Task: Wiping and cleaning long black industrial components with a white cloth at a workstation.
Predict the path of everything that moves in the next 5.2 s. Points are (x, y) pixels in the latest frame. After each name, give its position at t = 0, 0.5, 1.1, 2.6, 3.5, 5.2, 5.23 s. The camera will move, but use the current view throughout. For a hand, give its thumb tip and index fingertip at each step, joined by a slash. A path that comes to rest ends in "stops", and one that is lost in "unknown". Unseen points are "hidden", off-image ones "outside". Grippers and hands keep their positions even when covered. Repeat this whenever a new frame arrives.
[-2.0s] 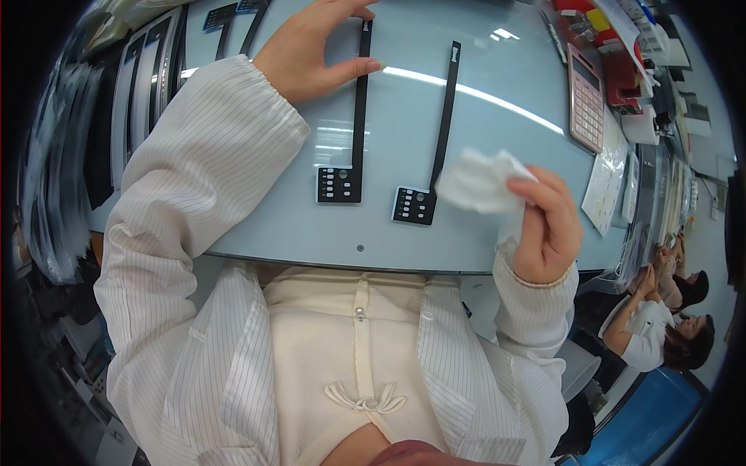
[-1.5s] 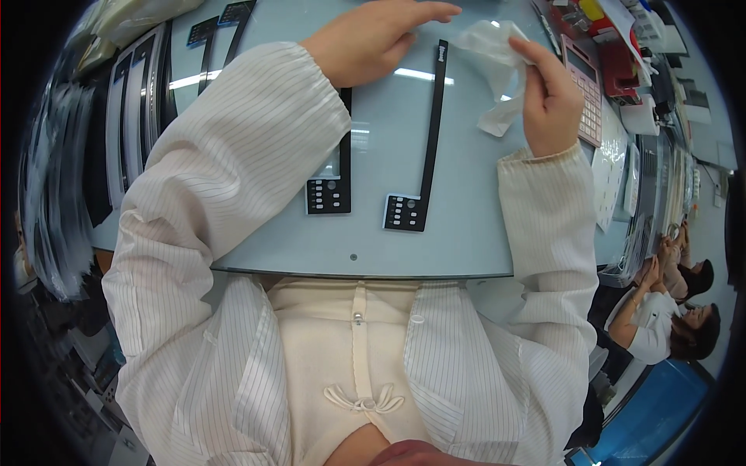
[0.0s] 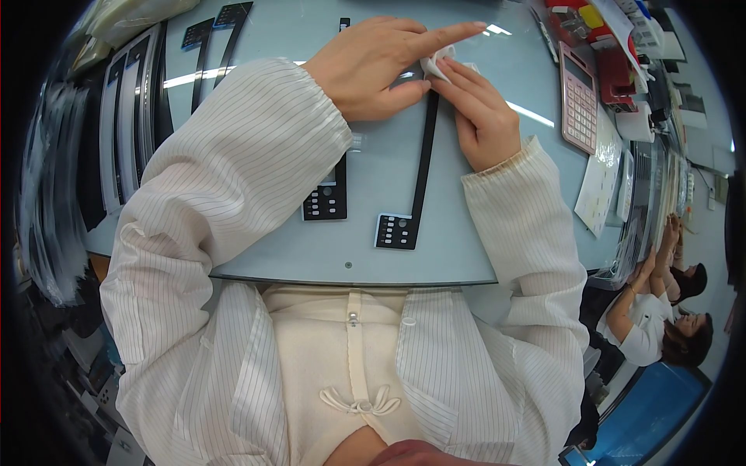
white wiping cloth: (438, 63) (423, 226) (350, 240) (537, 94) stops
long black keypad strip: (342, 172) (342, 172) (342, 172) (340, 116) (467, 87) (467, 103) (467, 103)
long black keypad strip: (427, 146) (414, 155) (414, 156) (424, 138) (488, 102) (477, 183) (477, 183)
long black keypad strip: (199, 72) (199, 72) (199, 72) (199, 72) (199, 72) (147, 296) (123, 286)
long black keypad strip: (226, 61) (226, 61) (226, 61) (226, 61) (226, 61) (326, 242) (328, 242)
left hand: (422, 88)/(479, 30) (429, 104)/(477, 39) (427, 111)/(473, 34) (286, 219)/(305, 165) (427, 167)/(451, 152) (177, 265)/(179, 254) (155, 260)/(155, 252)
right hand: (464, 100)/(439, 79) (421, 262)/(407, 245) (370, 280)/(354, 264) (395, 257)/(402, 175) (471, 201)/(489, 119) (360, 295)/(331, 287) (362, 300)/(332, 294)

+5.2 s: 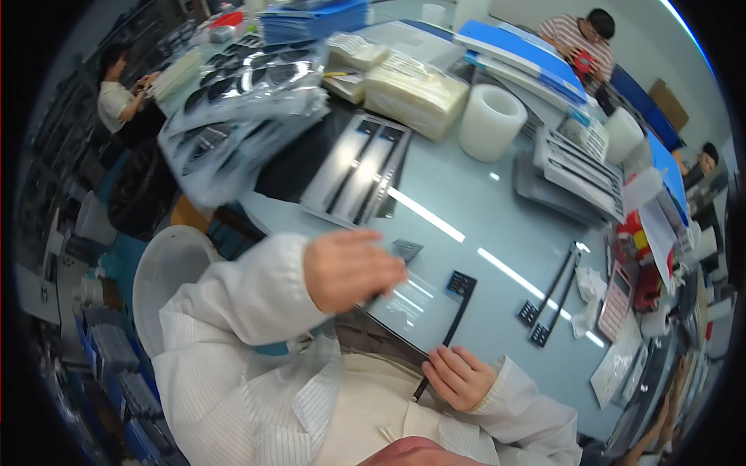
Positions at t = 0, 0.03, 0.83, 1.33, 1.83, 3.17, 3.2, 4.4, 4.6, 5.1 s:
long black keypad strip: (564, 296) (564, 296) (564, 296) (579, 281) (567, 281) (564, 293) stops
long black keypad strip: (390, 274) (400, 256) (498, 257) (507, 262) (522, 258) (538, 269) stops
long black keypad strip: (449, 332) (452, 332) (537, 275) (537, 275) (554, 274) stops
clear plastic backing sheet: (353, 169) (353, 169) (353, 169) (353, 169) (353, 169) (345, 155) (350, 152) (492, 231) (495, 237) (477, 284)
long black keypad strip: hidden hidden hidden hidden hidden (325, 151) (330, 148) (432, 253) (438, 245) (438, 282)
long black keypad strip: hidden hidden hidden hidden hidden (352, 173) (357, 171) (509, 252) (508, 250) (485, 296)
left hand: (380, 279)/(403, 273) (381, 263)/(406, 260) (517, 216)/(513, 198) (466, 341)/(500, 322) (489, 338)/(520, 322) (309, 177)/(305, 138) (303, 174)/(303, 137) (438, 198)/(448, 197) (478, 184)/(473, 193) (510, 193)/(508, 221)
right hand: (446, 376)/(434, 361) (448, 378)/(434, 364) (560, 250)/(564, 240) (518, 346)/(533, 314) (528, 342)/(540, 318) (495, 332)/(521, 300) (496, 332)/(522, 298) (504, 237)/(534, 206) (508, 234)/(569, 198) (472, 262)/(518, 212)

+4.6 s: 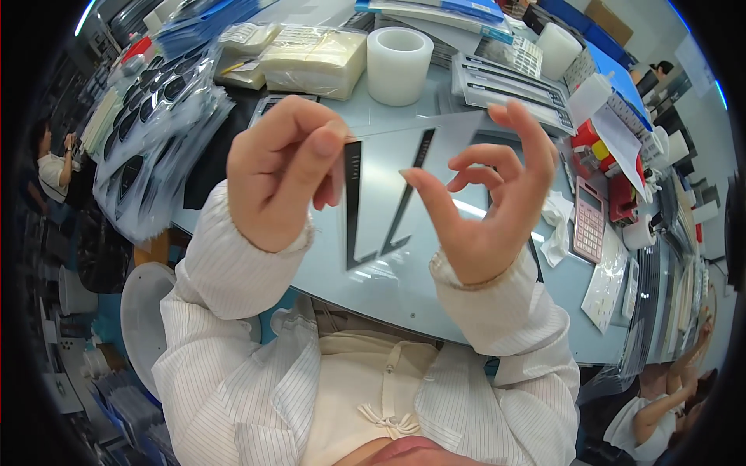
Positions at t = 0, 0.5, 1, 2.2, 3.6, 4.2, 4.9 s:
clear plastic backing sheet: (385, 186) (374, 248) (391, 163) (306, 123) (383, 189) (400, 213) (385, 229)
long black keypad strip: (352, 210) (361, 250) (361, 206) (437, 244) (472, 212) stops
long black keypad strip: (406, 198) (390, 259) (398, 209) (325, 118) (388, 192) (417, 223) (392, 239)
left hand: (331, 134)/(343, 145) (380, 130)/(396, 164) (384, 85)/(379, 92) (262, 24)/(269, 41) (335, 78)/(355, 90) (384, 105)/(394, 125) (405, 129)/(392, 142)
right hand: (410, 177)/(475, 115) (371, 222)/(400, 150) (417, 193)/(435, 178) (526, 244)/(534, 229) (504, 138)/(500, 132) (460, 189)/(458, 136) (444, 212)/(439, 163)

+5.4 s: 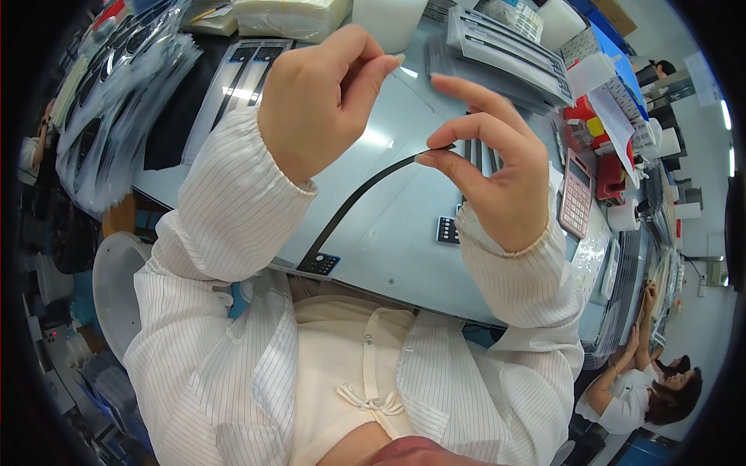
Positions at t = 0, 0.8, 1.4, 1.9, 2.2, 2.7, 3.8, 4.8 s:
white wiping cloth: (555, 186) (555, 186) (555, 186) (555, 186) (555, 186) (555, 186) (555, 186) (539, 181)
clear plastic backing sheet: (356, 181) (295, 116) (199, 113) (123, 254) (167, 261) hidden hidden hidden
long black keypad strip: (359, 195) (370, 238) (393, 232) (391, 208) (394, 198) (399, 191) (376, 202) (358, 192)
left hand: (390, 64)/(373, 66) outside unknown
right hand: (434, 164)/(443, 145) (434, 318)/(449, 327) (462, 274)/(471, 277) (472, 245)/(482, 244) (471, 234)/(480, 234) (472, 233)/(483, 234) (413, 275)/(414, 268) (545, 191)/(559, 178)

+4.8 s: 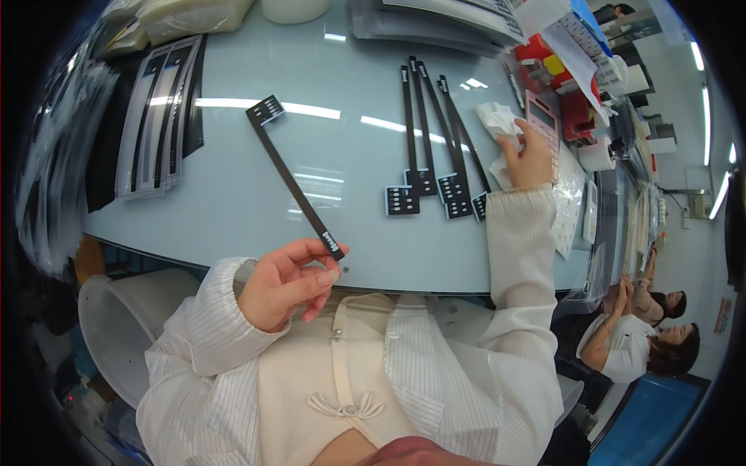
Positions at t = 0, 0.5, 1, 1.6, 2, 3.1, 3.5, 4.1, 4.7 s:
white wiping cloth: (501, 130) (333, 231) (313, 249) (347, 272) (315, 226) (298, 171) (319, 160) (300, 142) (312, 148)
long black keypad strip: (289, 181) (282, 162) (276, 169) (286, 174) (290, 175) (293, 214) (295, 214) (293, 217) (297, 221)
left hand: (331, 276)/(342, 252) (316, 280)/(327, 251) (303, 286)/(316, 264) (281, 256)/(297, 264) (288, 268)/(300, 268) (285, 302)/(285, 314) (289, 304)/(281, 318) (293, 311)/(285, 322) (291, 313)/(285, 323)
right hand: (509, 140)/(524, 125) (390, 244)/(347, 219) (350, 270)/(312, 249) (377, 257)/(349, 253) (352, 248)/(314, 220) (327, 165)/(298, 140) (341, 146)/(325, 118) (305, 183)/(272, 164) (320, 183)/(295, 154)

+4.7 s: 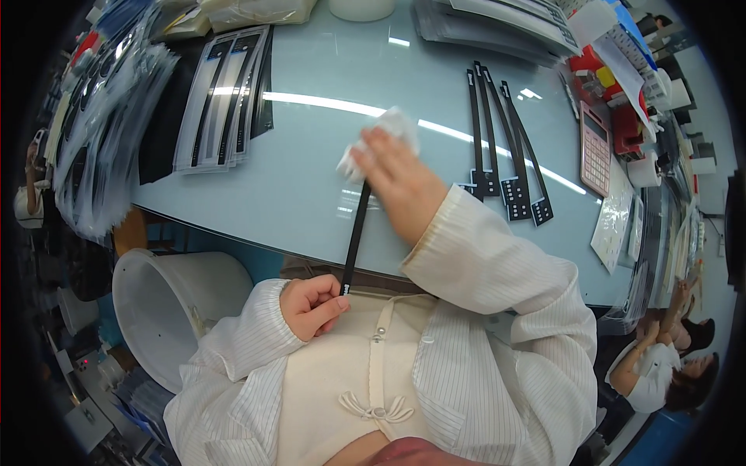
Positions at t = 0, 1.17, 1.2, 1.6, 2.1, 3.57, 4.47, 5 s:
white wiping cloth: (380, 142) (396, 231) (393, 241) (412, 268) (427, 264) (557, 134) stops
long black keypad strip: (360, 212) (318, 194) (317, 193) (432, 123) (483, 134) (466, 137) (466, 137) hidden
clear sheet with two black strips: (217, 100) (217, 100) (217, 100) (217, 100) (217, 100) (225, 98) (279, 137) (395, 198)
left hand: (345, 301)/(337, 310) (191, 214)/(203, 222) (182, 203)/(195, 210) (328, 17)/(325, 42) (494, 52)/(478, 76) (238, 169)/(202, 117) (217, 210)/(232, 154) (337, 206)/(357, 156)
right hand: (387, 176)/(364, 146) (390, 266)/(376, 249) (391, 278)/(377, 263) (415, 297)/(409, 291) (429, 293)/(422, 285) (570, 145)/(571, 122) (472, 159)/(475, 115) (442, 163)/(448, 123)

